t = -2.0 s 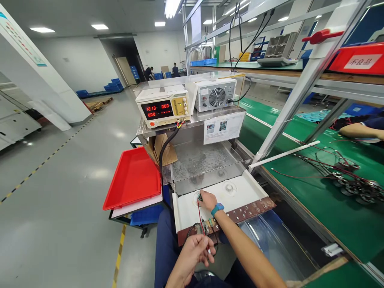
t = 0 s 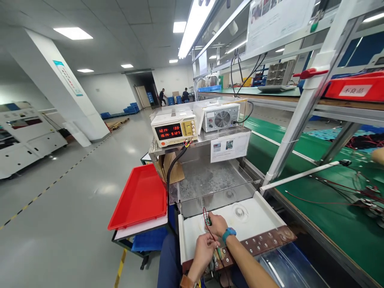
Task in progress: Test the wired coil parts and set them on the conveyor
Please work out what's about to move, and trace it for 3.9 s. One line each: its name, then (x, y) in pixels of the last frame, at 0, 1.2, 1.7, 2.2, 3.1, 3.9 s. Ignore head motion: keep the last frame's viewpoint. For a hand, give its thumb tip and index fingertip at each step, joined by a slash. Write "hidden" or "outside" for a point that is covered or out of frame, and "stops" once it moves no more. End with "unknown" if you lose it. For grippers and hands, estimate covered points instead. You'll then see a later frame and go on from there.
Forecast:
round coil part with red and black wires: hidden hidden hidden outside (209, 220) (211, 220)

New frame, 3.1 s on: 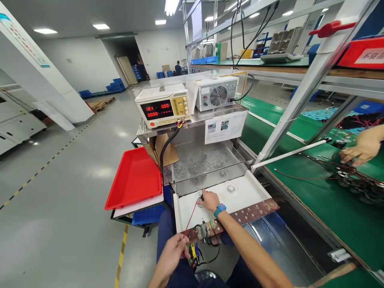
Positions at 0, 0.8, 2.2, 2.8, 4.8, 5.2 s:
left hand: (189, 235)/(188, 243) (211, 209)/(211, 213) (209, 213)/(211, 215) (208, 215)/(210, 217) unknown
right hand: (198, 201)/(203, 195) (200, 201)/(203, 196) (200, 201)/(203, 195) (200, 202)/(202, 196) outside (366, 258)/(376, 253)

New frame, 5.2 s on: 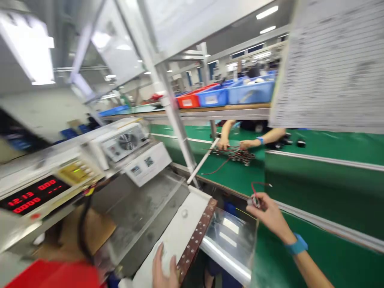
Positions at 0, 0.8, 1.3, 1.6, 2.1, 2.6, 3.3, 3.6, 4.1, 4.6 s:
round coil part with red and black wires: (256, 202) (151, 259) (157, 258) (153, 257) (156, 255) stops
left hand: (171, 256)/(163, 245) outside unknown
right hand: (248, 206)/(251, 198) (157, 263)/(155, 252) (158, 264)/(157, 257) (158, 262)/(158, 252) stops

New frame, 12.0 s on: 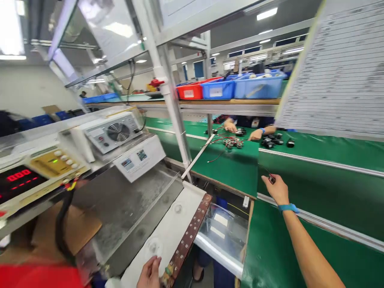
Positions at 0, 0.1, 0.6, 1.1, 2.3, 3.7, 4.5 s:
round coil part with red and black wires: (272, 179) (245, 184) (146, 255) (138, 262) (144, 257) (143, 258) (140, 261)
left hand: (158, 255)/(158, 256) (159, 252)/(159, 249) outside outside (162, 260)/(163, 270) (162, 261)/(164, 273) (163, 260)/(163, 273)
right hand: (262, 176)/(268, 175) (238, 182)/(241, 178) (154, 253)/(149, 247) (147, 264)/(152, 248) (151, 258)/(152, 247) (151, 258)/(152, 247) (151, 258)/(150, 249)

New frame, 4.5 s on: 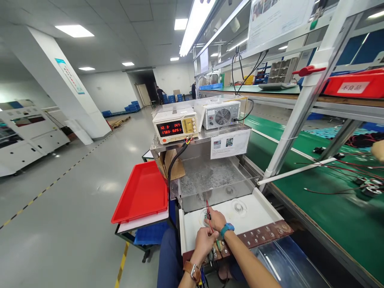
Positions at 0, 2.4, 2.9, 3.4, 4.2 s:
round coil part with red and black wires: hidden outside (229, 224) (207, 214) (209, 214)
left hand: (219, 230)/(215, 239) (219, 224)/(215, 223) (210, 238)/(213, 237) (198, 263)/(200, 273) (219, 226)/(218, 225)
right hand: (207, 219)/(208, 213) outside (225, 229)/(225, 220) (203, 220)/(209, 212) (208, 218)/(209, 212)

